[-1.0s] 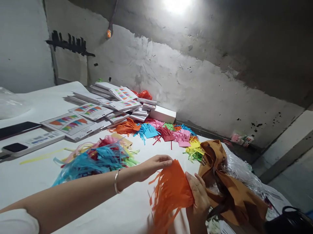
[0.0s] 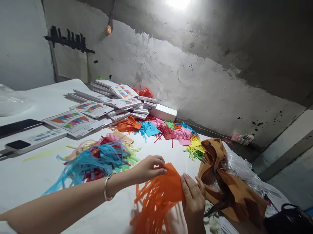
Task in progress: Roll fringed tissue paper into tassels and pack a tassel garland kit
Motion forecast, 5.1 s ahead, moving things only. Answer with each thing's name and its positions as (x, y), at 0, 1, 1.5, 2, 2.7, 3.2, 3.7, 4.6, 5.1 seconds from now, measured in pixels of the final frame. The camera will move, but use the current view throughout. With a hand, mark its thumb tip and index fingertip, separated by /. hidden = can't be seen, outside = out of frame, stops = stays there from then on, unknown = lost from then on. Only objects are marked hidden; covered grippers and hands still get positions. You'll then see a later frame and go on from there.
orange fringed tissue paper: (165, 191) (172, 184) (160, 195) (145, 200) (145, 198) (147, 198) (145, 195) stops
left hand: (168, 171)/(165, 173) (169, 196)/(171, 196) (129, 183)/(131, 179) (137, 217)/(144, 218) (136, 210)/(139, 214) (138, 188)/(138, 194) (143, 188)/(143, 187) (138, 188)/(135, 194) (138, 194)/(140, 190)
right hand: (187, 189)/(181, 177) (199, 180)/(190, 169) (170, 209)/(164, 198) (154, 225)/(152, 214) (149, 217)/(146, 211) (157, 195)/(154, 202) (152, 201)/(145, 199) (154, 194)/(153, 201) (150, 198)/(144, 201)

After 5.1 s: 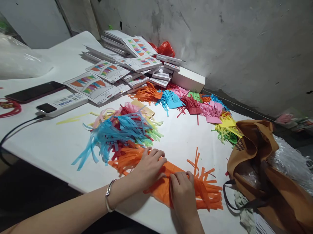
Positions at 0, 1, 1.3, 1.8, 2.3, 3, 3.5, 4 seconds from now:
orange fringed tissue paper: (168, 173) (169, 176) (168, 176) (169, 179) (170, 178) (170, 176) outside outside
left hand: (162, 171)/(164, 167) (161, 170)/(160, 171) (160, 173)/(162, 177) (162, 175)/(160, 179) (162, 170)/(161, 173) (166, 180)/(166, 185) (168, 184)/(170, 188) outside
right hand: (175, 179)/(169, 181) (181, 177)/(177, 175) (173, 179)/(168, 181) (181, 188)/(172, 188) (181, 182)/(178, 185) (179, 179)/(171, 181) outside outside

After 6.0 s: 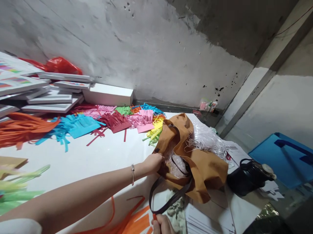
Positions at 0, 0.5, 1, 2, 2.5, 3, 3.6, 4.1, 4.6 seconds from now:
orange fringed tissue paper: (130, 225) (130, 225) (130, 225) (130, 225) (130, 225) (130, 225) outside outside outside
left hand: (166, 165)/(165, 162) (167, 171)/(168, 172) outside unknown

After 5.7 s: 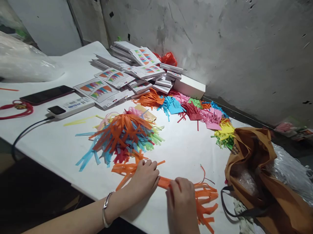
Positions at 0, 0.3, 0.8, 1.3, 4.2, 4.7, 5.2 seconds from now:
orange fringed tissue paper: (164, 183) (165, 187) (166, 185) (163, 185) hidden hidden outside
left hand: (157, 173)/(154, 180) (160, 183)/(160, 185) (157, 178)/(157, 183) (158, 179)/(158, 184) (243, 176)/(241, 180) (248, 184)/(244, 182) (246, 223)/(232, 214)
right hand: (174, 186)/(170, 186) (168, 189)/(164, 191) (180, 188)/(175, 193) (172, 187)/(165, 190) unknown

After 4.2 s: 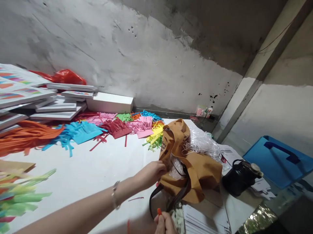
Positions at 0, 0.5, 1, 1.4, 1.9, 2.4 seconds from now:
left hand: (164, 174)/(163, 180) (168, 179)/(167, 179) outside outside outside outside

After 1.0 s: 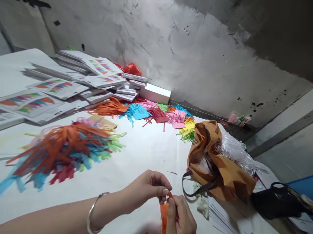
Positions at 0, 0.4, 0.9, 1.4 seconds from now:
orange fringed tissue paper: (166, 209) (131, 227) outside (113, 228)
left hand: (173, 193)/(170, 192) (134, 207)/(135, 207) (116, 212)/(123, 214) (115, 207)/(116, 212)
right hand: (169, 202)/(163, 202) (139, 214)/(134, 224) (127, 215)/(121, 227) (123, 210)/(118, 221)

